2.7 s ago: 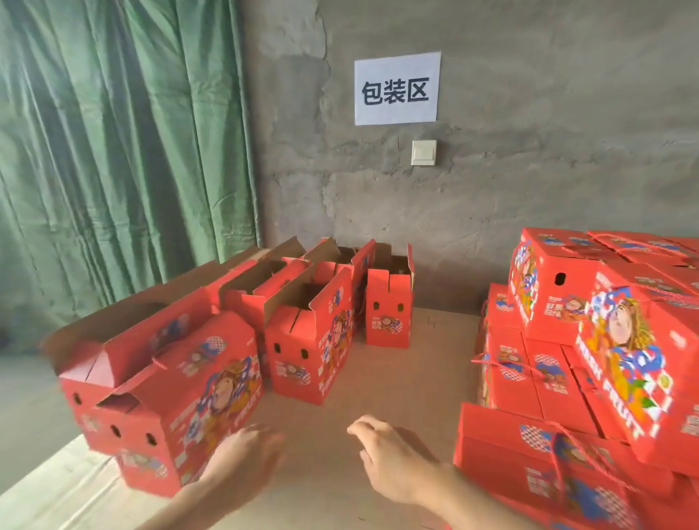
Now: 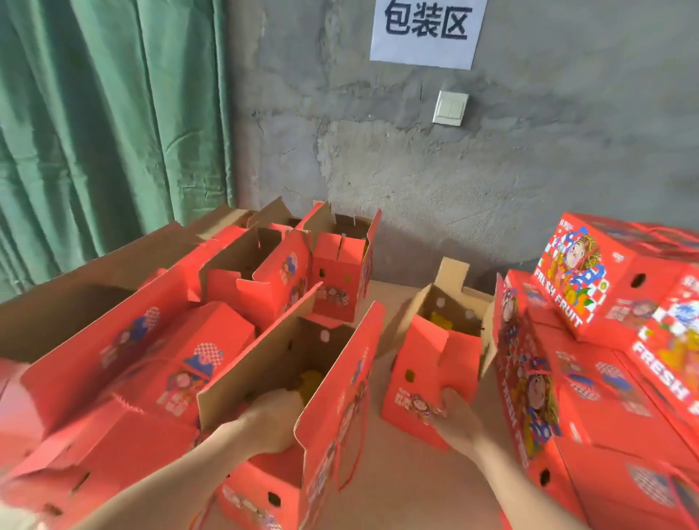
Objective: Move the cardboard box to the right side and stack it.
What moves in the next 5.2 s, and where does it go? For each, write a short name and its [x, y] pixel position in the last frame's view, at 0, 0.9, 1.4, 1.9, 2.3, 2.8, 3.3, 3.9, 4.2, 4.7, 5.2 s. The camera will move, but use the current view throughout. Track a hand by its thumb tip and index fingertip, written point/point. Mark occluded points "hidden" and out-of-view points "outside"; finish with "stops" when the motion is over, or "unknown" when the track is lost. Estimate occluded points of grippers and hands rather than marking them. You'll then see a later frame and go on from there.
red cardboard fruit box with rope handles: [439, 366] outside outside outside outside outside outside outside outside outside outside
right hand: [425, 409]/[441, 407] outside outside outside outside unknown

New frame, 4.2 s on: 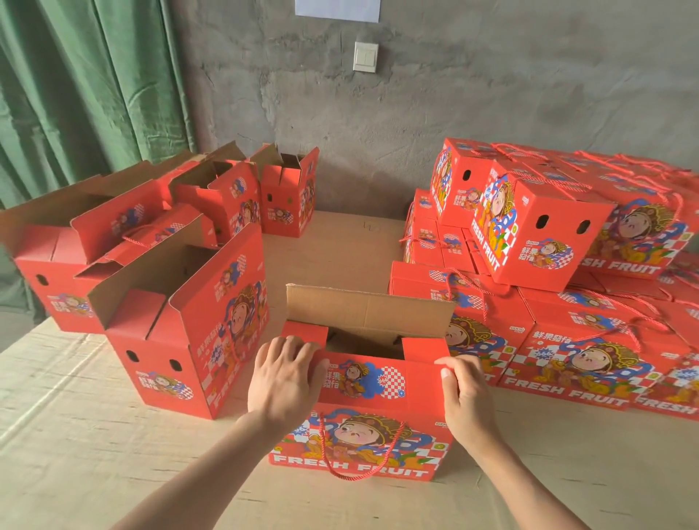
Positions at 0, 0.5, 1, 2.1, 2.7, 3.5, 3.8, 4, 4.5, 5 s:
red cardboard fruit box with rope handles: [360, 396] [360, 398] [360, 398] [360, 402] [362, 416] [359, 423] stops
left hand: [322, 357]/[314, 358] [293, 342]/[309, 339] [285, 341]/[285, 359] [285, 350]/[292, 365] [278, 363]/[280, 333] [327, 367]/[320, 324] [330, 368]/[323, 325] [330, 366]/[326, 325] [357, 374]/[337, 337] [354, 372]/[348, 328]
right hand: [446, 370]/[439, 363] [447, 368]/[438, 368] [447, 370]/[438, 370] [439, 368]/[442, 355] [436, 383]/[446, 341] [436, 383]/[426, 353] [437, 378]/[425, 352] [437, 377]/[425, 353] [435, 378]/[422, 354] [400, 375]/[382, 344]

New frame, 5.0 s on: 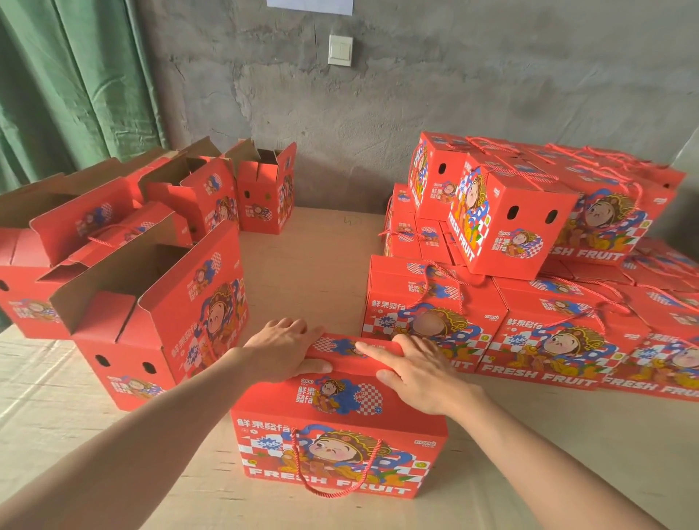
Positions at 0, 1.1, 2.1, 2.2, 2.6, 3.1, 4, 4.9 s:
red cardboard fruit box with rope handles: [339, 416] [341, 417] [303, 398] [297, 399] [302, 397] [309, 408] [321, 361] [334, 233]
left hand: [332, 365]/[327, 322] [329, 356]/[335, 322] [259, 335]/[234, 309] [265, 349]/[245, 333] [252, 415]/[272, 439] [292, 274]/[284, 306] [303, 354]/[285, 324] [324, 218]/[288, 134]
right hand: [378, 366]/[360, 337] [376, 377]/[359, 346] [328, 389]/[332, 350] [329, 387]/[324, 350] [333, 364]/[341, 373] [289, 315]/[270, 312] [295, 264]/[299, 269] [336, 34]/[341, 31]

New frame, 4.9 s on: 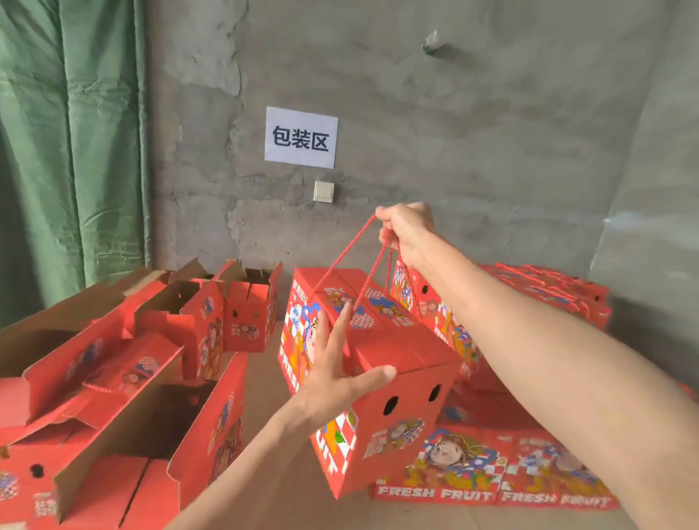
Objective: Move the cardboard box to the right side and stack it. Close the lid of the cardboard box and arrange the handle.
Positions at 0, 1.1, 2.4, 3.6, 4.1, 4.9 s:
red cardboard fruit box with rope handles: [363, 366] [439, 339] [438, 326] stops
red cardboard fruit box with rope handles: [158, 464] [158, 464] [167, 496] hidden hidden outside
left hand: [400, 375]/[354, 298] [423, 325]/[425, 314] [111, 436]/[102, 439] unknown
right hand: [373, 217]/[382, 217] [427, 319]/[420, 295] [198, 481]/[193, 498] unknown

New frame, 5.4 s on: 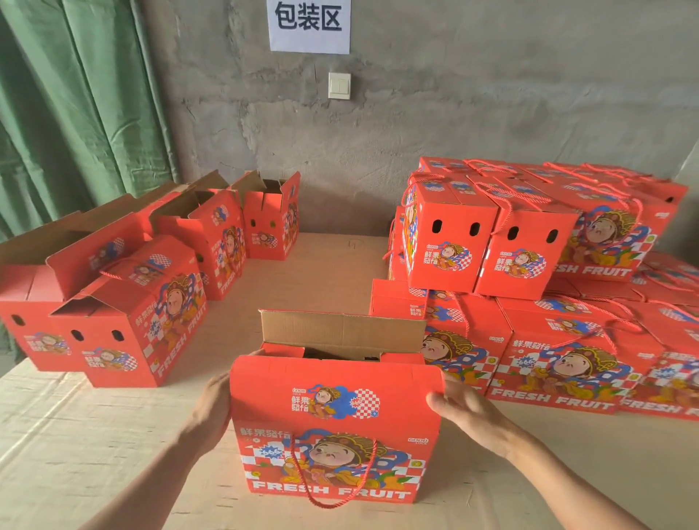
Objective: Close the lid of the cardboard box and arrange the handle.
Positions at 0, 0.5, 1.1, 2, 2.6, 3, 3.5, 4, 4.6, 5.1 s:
left hand: [237, 363]/[263, 356] [262, 370]/[265, 354] [280, 364]/[278, 382] [277, 370]/[264, 360] [266, 367]/[241, 335] [307, 371]/[294, 345] [318, 378]/[299, 345] [317, 373]/[318, 335] [314, 357]/[325, 335] [332, 376]/[341, 346]
right hand: [420, 400]/[408, 380] [422, 386]/[407, 371] [408, 368]/[416, 383] [405, 376]/[419, 348] [402, 381]/[420, 342] [400, 390]/[407, 350] [384, 380]/[371, 351] [385, 376]/[370, 351] [384, 384]/[370, 355] [372, 390]/[353, 368]

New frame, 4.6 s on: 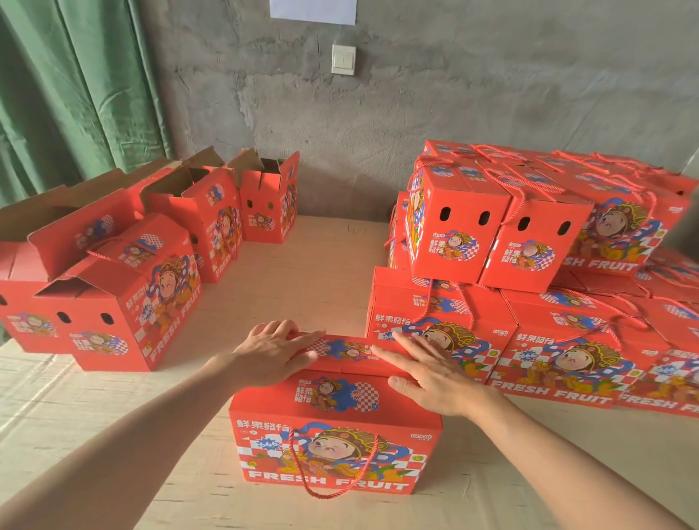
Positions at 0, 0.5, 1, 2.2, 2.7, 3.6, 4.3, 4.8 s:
red cardboard fruit box with rope handles: [335, 414] [341, 410] [338, 426] [313, 452] [308, 404] [200, 302] [208, 256] [284, 226]
left hand: [315, 350]/[326, 325] [333, 367]/[343, 337] [337, 419]/[349, 370] [269, 280]/[271, 300] [258, 329]/[271, 326] [239, 320]/[238, 302] [253, 298]/[265, 289] [282, 267]/[296, 257]
right hand: [387, 377]/[373, 347] [374, 383]/[355, 360] [397, 382]/[383, 353] [280, 310]/[265, 311] [279, 219]/[266, 219] [275, 214]/[263, 216] [274, 301]/[258, 277] [300, 283]/[305, 274]

